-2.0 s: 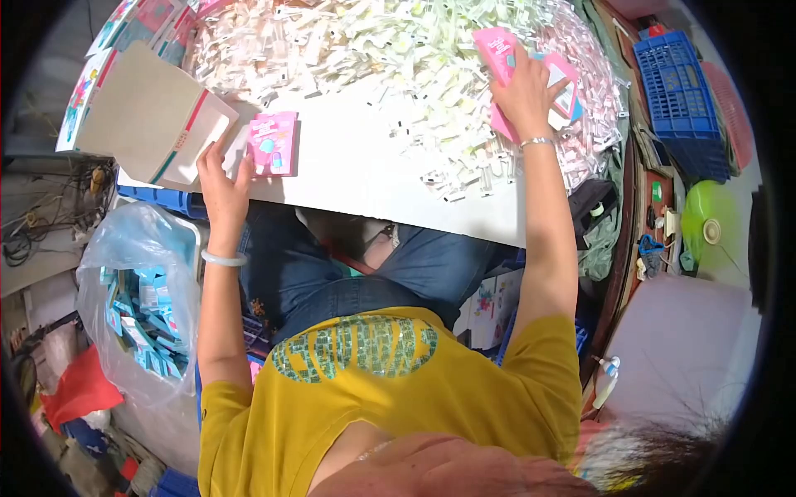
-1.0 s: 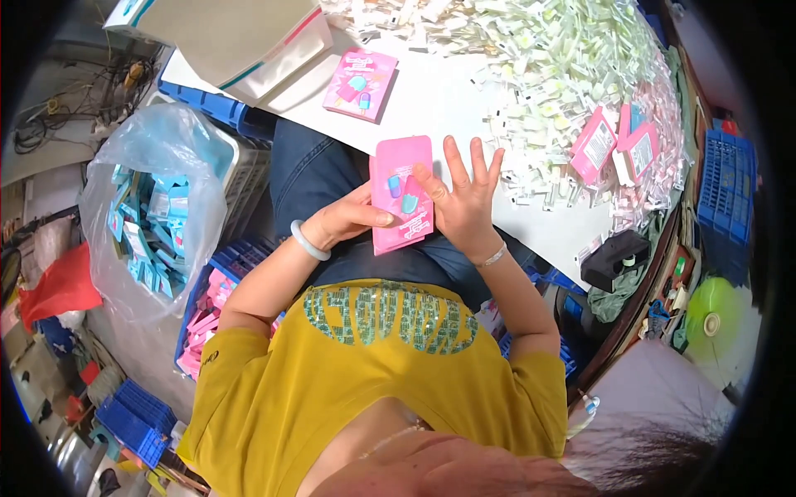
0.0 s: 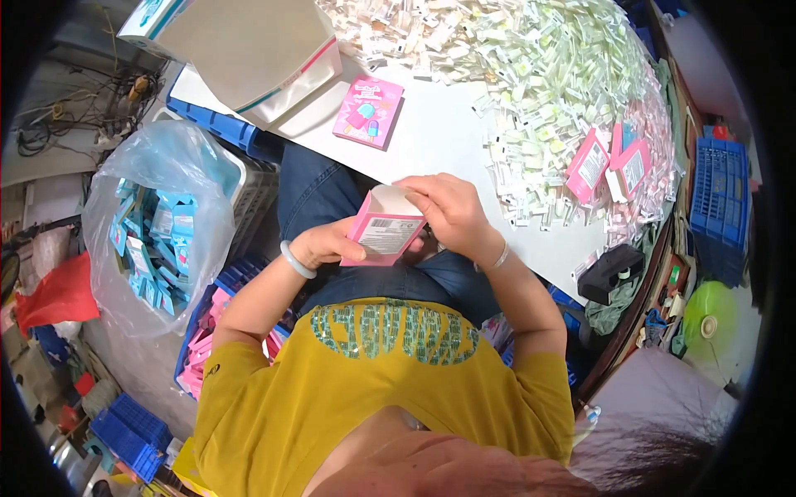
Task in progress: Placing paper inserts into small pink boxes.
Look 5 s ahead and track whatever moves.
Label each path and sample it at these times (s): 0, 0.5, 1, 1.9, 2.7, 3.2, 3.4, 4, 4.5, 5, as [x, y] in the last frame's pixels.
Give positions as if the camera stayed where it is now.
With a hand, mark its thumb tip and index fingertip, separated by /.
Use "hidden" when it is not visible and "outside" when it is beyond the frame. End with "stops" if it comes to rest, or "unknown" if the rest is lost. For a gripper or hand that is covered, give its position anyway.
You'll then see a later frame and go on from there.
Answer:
small pink box: [384, 231] [347, 208] [351, 208] [362, 220] [405, 238] [447, 249] [456, 259] [464, 262] [458, 262] [446, 265]
bunch of small white sachets: hidden [425, 74] [437, 120] [419, 120] [587, 249] [568, 265] [550, 232] [515, 230] [479, 232] hidden
left hand: [364, 255]/[414, 224] [330, 232]/[369, 198] [340, 231]/[372, 200] [352, 241]/[382, 210] [393, 258]/[422, 227] [434, 233]/[462, 242] [438, 239]/[469, 255] [439, 252]/[487, 255] [428, 264]/[482, 251] [426, 268]/[470, 255]
right hand: [414, 193]/[403, 183] [428, 100]/[418, 89] [429, 156]/[432, 143] [429, 133]/[429, 119] [578, 254]/[592, 255] [580, 249]/[575, 241] [562, 213]/[553, 204] [496, 233]/[502, 213] [496, 243]/[496, 236] [476, 248]/[473, 243]

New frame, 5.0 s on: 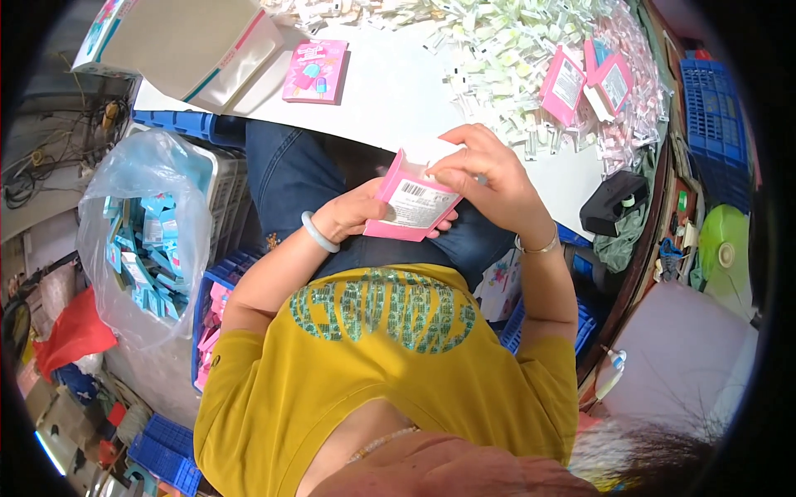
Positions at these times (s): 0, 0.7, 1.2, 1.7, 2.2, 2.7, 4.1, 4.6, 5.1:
small pink box: [414, 203] [395, 223] [395, 222] [393, 228] [392, 226] [396, 229] [381, 225] [389, 232] [392, 231]
left hand: [385, 205]/[445, 191] [381, 231]/[377, 177] [378, 232]/[386, 186] [378, 228]/[386, 201] [378, 224]/[387, 197] [379, 228]/[391, 195] [359, 227]/[363, 203] [373, 229]/[377, 207] [383, 218]/[371, 167]
right hand: [445, 178]/[439, 173] [419, 210]/[418, 185] [419, 205]/[406, 195] [413, 210]/[403, 204] [410, 206]/[405, 188] [417, 209]/[425, 188] [431, 182]/[422, 165] [412, 221]/[411, 201] [414, 213]/[416, 172]

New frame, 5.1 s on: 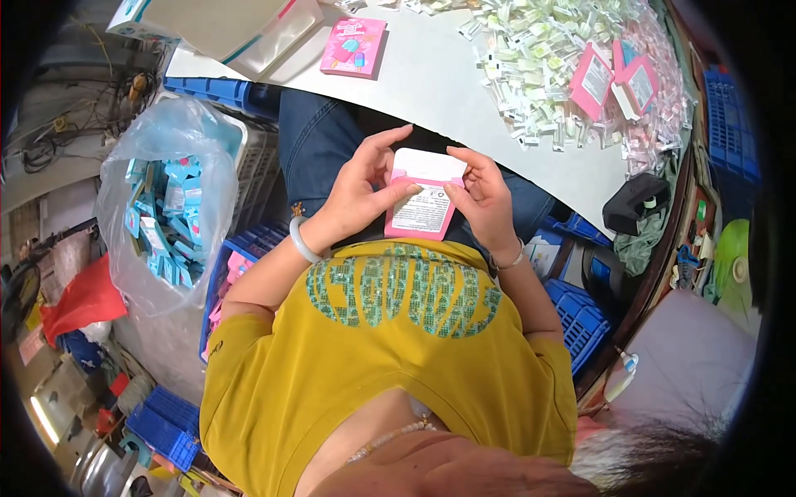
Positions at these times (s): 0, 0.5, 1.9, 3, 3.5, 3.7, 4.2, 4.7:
small pink box: [422, 204] [421, 199] [417, 207] [413, 168] [416, 171] [399, 196] [392, 203] [393, 201]
left hand: [414, 189]/[405, 139] [408, 188]/[400, 177] [411, 185]/[416, 172] [398, 164]/[401, 158] [397, 167]/[401, 159] [378, 172]/[389, 158] [373, 181]/[387, 167] [373, 172]/[385, 163]
right hand: [443, 189]/[448, 149] [447, 179]/[436, 167] [430, 188]/[430, 177] [154, 90]/[59, 83] unknown

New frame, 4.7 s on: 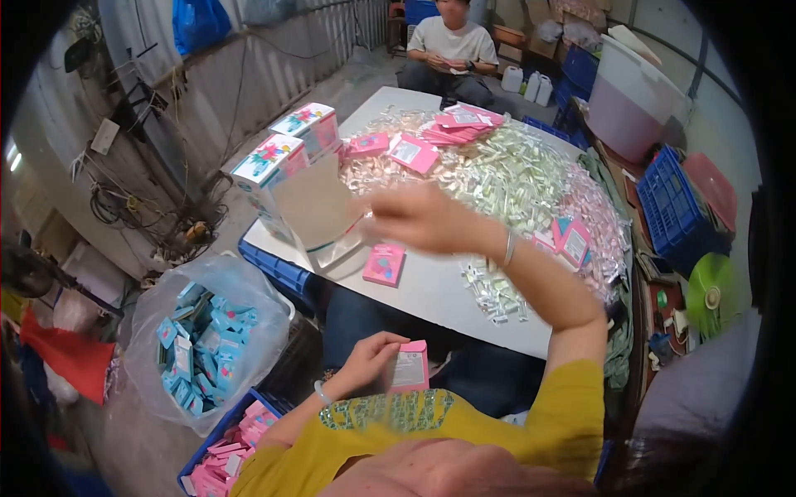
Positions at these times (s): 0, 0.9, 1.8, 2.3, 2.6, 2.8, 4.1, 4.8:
right hand: [372, 228]/[355, 214] [420, 338]/[418, 325] outside [447, 305]/[438, 301] [428, 344]/[422, 335] [425, 350]/[421, 341] [427, 350]/[422, 347] [429, 352]/[424, 352]

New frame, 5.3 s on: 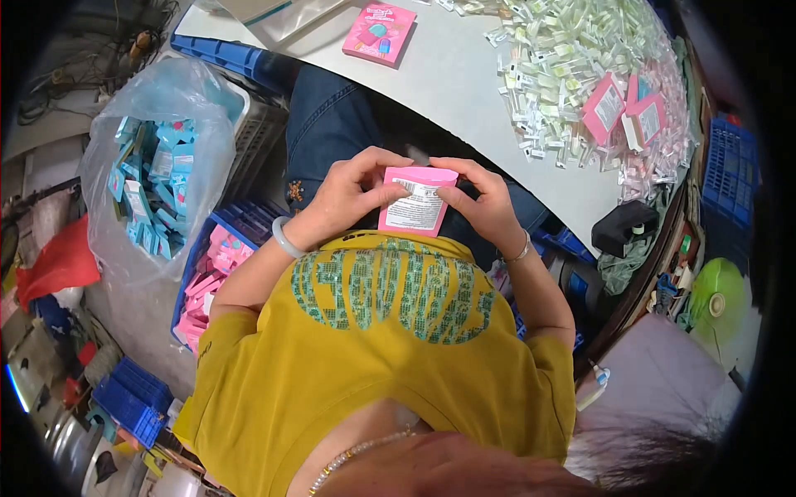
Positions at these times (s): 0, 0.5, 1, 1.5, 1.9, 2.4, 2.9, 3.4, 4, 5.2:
small pink box: [415, 201] [426, 192] [444, 216] [438, 227] [424, 234] [446, 226] [433, 229] [423, 209] [436, 201] [430, 206]
left hand: [400, 195]/[401, 168] [401, 183]/[405, 157] [418, 185]/[431, 159] [414, 191]/[429, 166] [403, 191]/[414, 166] [417, 173]/[434, 156] [408, 186]/[423, 166] [404, 178]/[415, 156] [410, 180]/[434, 167] [411, 187]/[412, 175]
right hand: [437, 194]/[433, 164] [462, 185]/[454, 151] outside outside [455, 192]/[451, 171] outside [494, 210]/[496, 190] [442, 166]/[447, 164] [446, 162]/[447, 167] [440, 189]/[441, 185]

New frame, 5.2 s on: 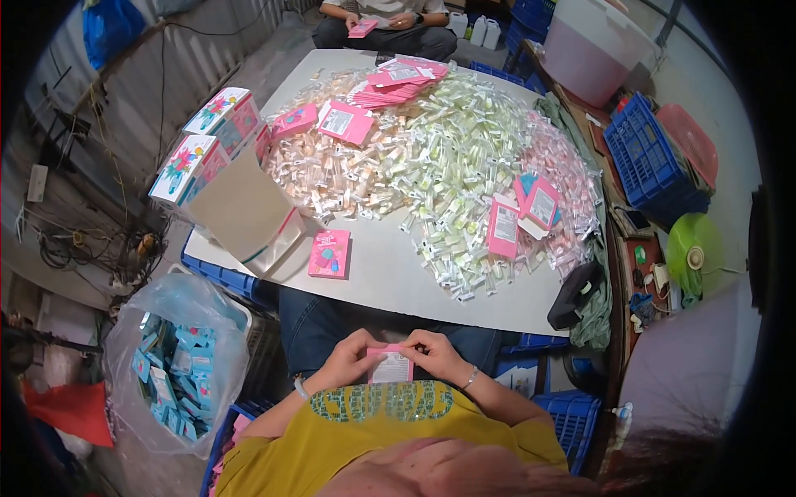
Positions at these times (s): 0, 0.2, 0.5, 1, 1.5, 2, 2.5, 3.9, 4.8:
small pink box: [391, 364] [393, 366] [390, 342] [321, 252] [323, 251] [315, 252] stops
small pink box: [540, 206] [540, 206] [540, 206] [540, 206] [540, 206] [540, 206] [540, 206] [483, 237] hidden
left hand: [381, 358]/[379, 350] [380, 356]/[382, 345] [369, 336]/[367, 317] [311, 307]/[305, 293] [309, 309]/[300, 295] [298, 309]/[306, 296] outside/[175, 443] [532, 392]/[576, 396] unknown
right hand: [402, 353]/[402, 350] [404, 351]/[404, 344] [406, 335]/[404, 314] [344, 270]/[337, 257] [333, 270]/[346, 250] [383, 306]/[385, 301] [405, 330]/[406, 327] [468, 258]/[492, 222] unknown

